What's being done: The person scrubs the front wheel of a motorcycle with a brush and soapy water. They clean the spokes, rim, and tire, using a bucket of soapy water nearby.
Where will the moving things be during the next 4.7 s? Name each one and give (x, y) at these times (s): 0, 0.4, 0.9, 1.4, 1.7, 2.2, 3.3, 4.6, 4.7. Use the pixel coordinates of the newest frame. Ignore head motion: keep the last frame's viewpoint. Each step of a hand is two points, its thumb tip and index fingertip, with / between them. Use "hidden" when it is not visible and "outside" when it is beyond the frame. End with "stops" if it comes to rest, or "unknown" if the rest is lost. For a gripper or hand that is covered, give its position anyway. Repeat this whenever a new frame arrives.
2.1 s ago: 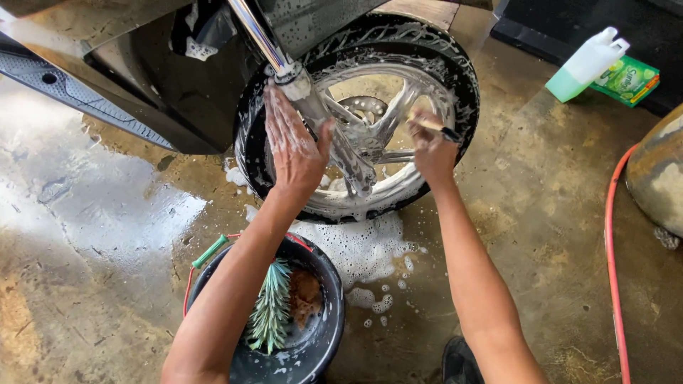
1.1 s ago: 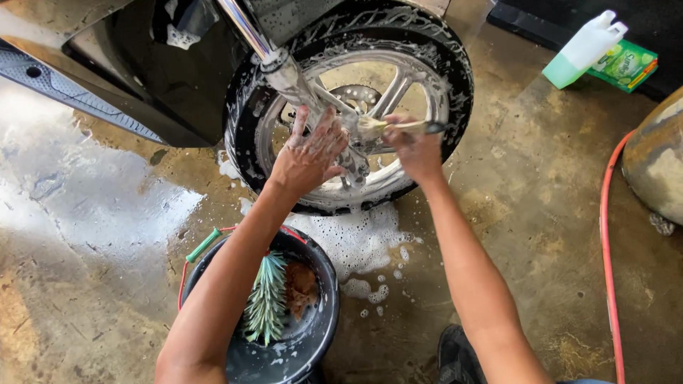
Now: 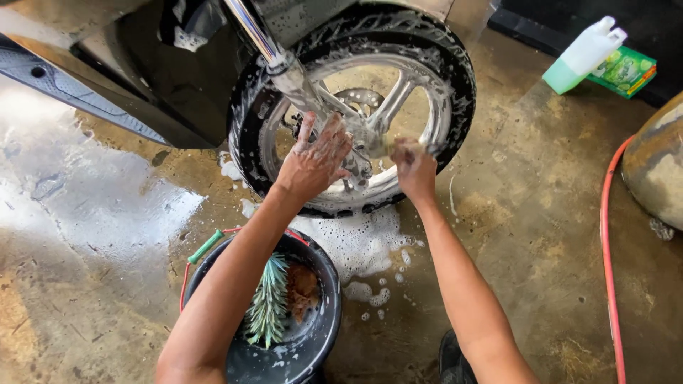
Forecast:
small wooden paintbrush with black-tipped handle: (408, 148) (398, 155) (409, 135) (396, 134) (398, 132) (390, 129) (387, 134) (391, 96) (382, 107)
left hand: (349, 172)/(347, 138) (352, 172)/(348, 139) (374, 164)/(367, 127) (354, 138)/(366, 123) (371, 141)/(374, 128) (370, 142)/(366, 132) (361, 146)/(361, 137) (329, 158)/(330, 109) (327, 155)/(331, 115)
right hand: (396, 146)/(393, 149) (392, 152)/(388, 149) (381, 136)/(379, 128) (478, 109)/(493, 104) (461, 145)/(452, 140) (456, 104)/(453, 130) (456, 114)/(458, 138) (366, 95)/(360, 80) (352, 105)/(354, 99)

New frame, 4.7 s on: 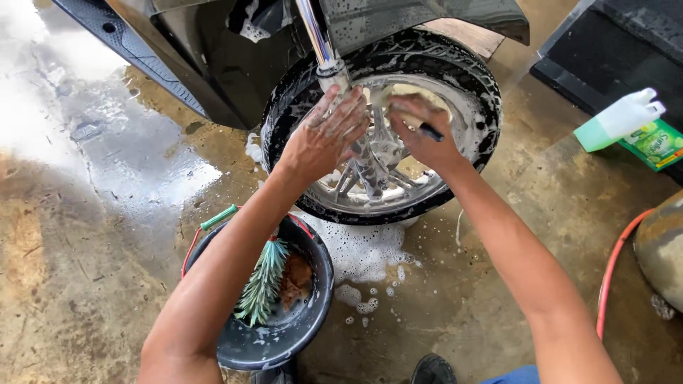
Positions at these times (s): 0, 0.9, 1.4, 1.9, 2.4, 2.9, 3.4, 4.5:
small wooden paintbrush with black-tipped handle: (414, 122) (419, 115) (404, 110) (402, 111) (403, 115) (409, 111) (404, 124) (407, 124)
left hand: (351, 155)/(364, 118) (365, 168)/(366, 126) (366, 166)/(371, 122) (366, 166)/(373, 122) (364, 168)/(371, 123) (359, 169)/(367, 127) (360, 167)/(366, 126) (365, 168)/(369, 128)
right hand: (385, 113)/(389, 108) (396, 111)/(395, 99) (395, 110)/(392, 115) (391, 111)/(390, 118) (395, 119)/(386, 106) (389, 122)/(387, 118) (390, 124)/(388, 118) (386, 122)/(404, 136)

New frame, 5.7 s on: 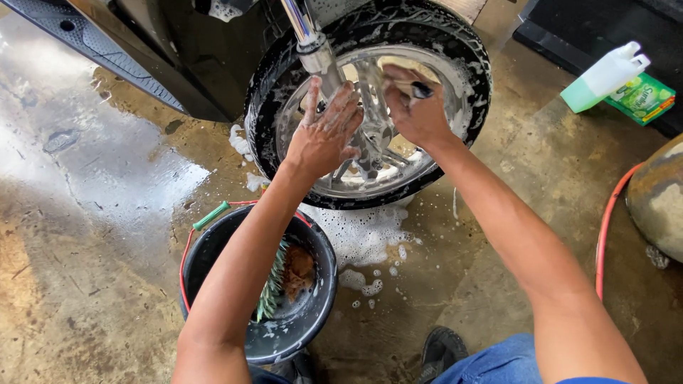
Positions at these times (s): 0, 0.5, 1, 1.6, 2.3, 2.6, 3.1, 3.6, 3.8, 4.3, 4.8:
small wooden paintbrush with black-tipped handle: (404, 86) (393, 95) (397, 86) (397, 99) (395, 104) (400, 99) (400, 97) (397, 99) (404, 98) (395, 118) (397, 120)
left hand: (362, 154)/(362, 109) (356, 154)/(359, 111) (357, 155)/(358, 113) (356, 154)/(358, 113) (358, 155)/(358, 115) (356, 154)/(357, 121) (359, 151)/(362, 127) (357, 161)/(362, 133) (363, 157)/(364, 127) (355, 148)/(355, 91) (355, 148)/(357, 93)
right hand: (388, 81)/(384, 66) (377, 102)/(378, 89) (381, 96)/(386, 97) (390, 116)/(410, 126) (383, 112)/(376, 107) (382, 114)/(390, 112) (385, 108)/(395, 110) (383, 97)/(378, 95) (388, 114)/(407, 120) (388, 127)/(386, 130) (382, 127)/(376, 123)

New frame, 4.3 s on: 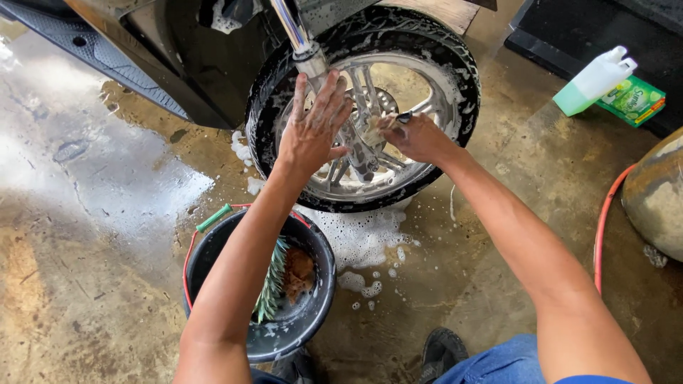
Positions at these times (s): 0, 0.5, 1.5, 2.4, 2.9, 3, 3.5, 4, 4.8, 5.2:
small wooden paintbrush with black-tipped handle: (390, 123) (392, 124) (412, 118) (389, 115) (436, 115) (415, 140) (422, 134) (423, 141) (440, 124) (432, 132)
left hand: (351, 152)/(350, 97) (352, 151)/(352, 99) (349, 159)/(348, 119) (355, 161)/(351, 123) (353, 166)/(351, 128) (351, 165)/(350, 128) (350, 167)/(353, 129) stops
right hand: (383, 131)/(382, 134) (377, 131)/(371, 128) (402, 124)/(400, 117) (378, 124)/(386, 133) (426, 111)/(429, 108) (400, 137)/(405, 133) (404, 121)/(399, 132) (405, 134)/(404, 131) (426, 121)/(431, 112) (420, 132)/(419, 132)

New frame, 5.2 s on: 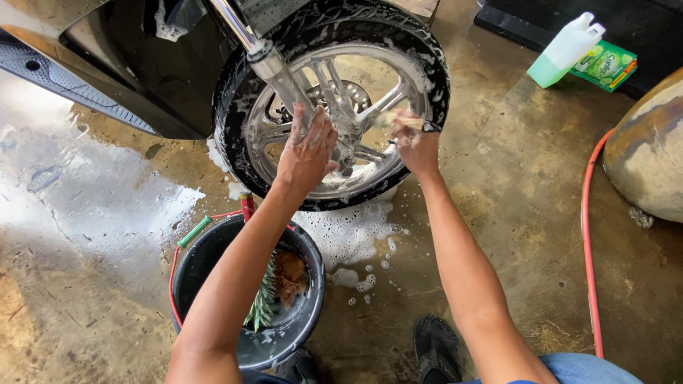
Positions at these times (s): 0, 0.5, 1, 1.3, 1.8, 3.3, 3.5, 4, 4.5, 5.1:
small wooden paintbrush with black-tipped handle: (408, 122) (399, 116) (418, 108) (419, 102) (417, 110) (387, 130) (387, 125) (393, 122) (396, 123) (390, 124)
left hand: (332, 168)/(329, 129) (331, 167)/(327, 129) (332, 167)/(328, 127) (332, 167)/(329, 128) (335, 169)/(331, 129) (332, 168)/(328, 131) (335, 167)/(329, 131) (334, 168)/(332, 132) (332, 167)/(336, 141) (331, 172)/(337, 140)
right hand: (395, 123)/(395, 123) (393, 128)/(387, 118) (412, 103)/(416, 86) (406, 103)/(411, 90) (406, 104)/(408, 94) (373, 130)/(367, 127) (371, 117)/(367, 111) (379, 123)/(380, 114) (384, 120)/(384, 112) (376, 121)/(374, 113)

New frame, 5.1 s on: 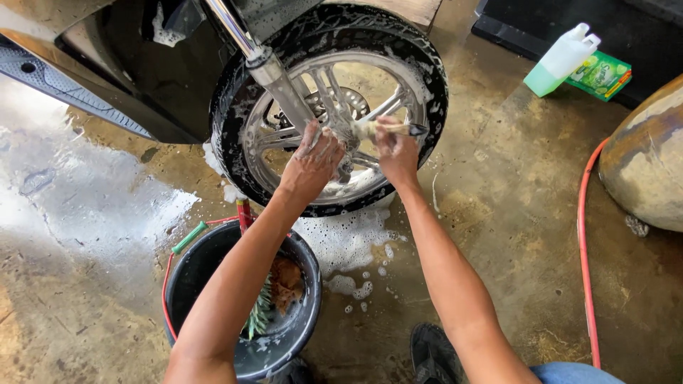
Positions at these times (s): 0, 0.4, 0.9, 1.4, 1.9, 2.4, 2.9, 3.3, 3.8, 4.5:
small wooden paintbrush with black-tipped handle: (392, 129) (383, 125) (383, 160) (381, 161) (389, 150) (385, 133) (387, 133) (379, 127) (360, 113) (361, 100)
left hand: (333, 176)/(339, 145) (333, 176)/(340, 145) (333, 173)/(338, 143) (338, 172)/(341, 140) (339, 172)/(343, 141) (337, 173)/(342, 142) (338, 174)/(342, 139) (338, 172)/(342, 141) (338, 172)/(343, 140) (314, 113)/(278, 73)
right hand: (378, 126)/(376, 118) (373, 125)/(371, 123) (371, 155)/(368, 149) (371, 154)/(367, 149) (378, 143)/(375, 136) (374, 131)/(371, 125) (374, 130)/(372, 121) (367, 127)/(362, 119) (349, 119)/(342, 113) (343, 102)/(337, 97)

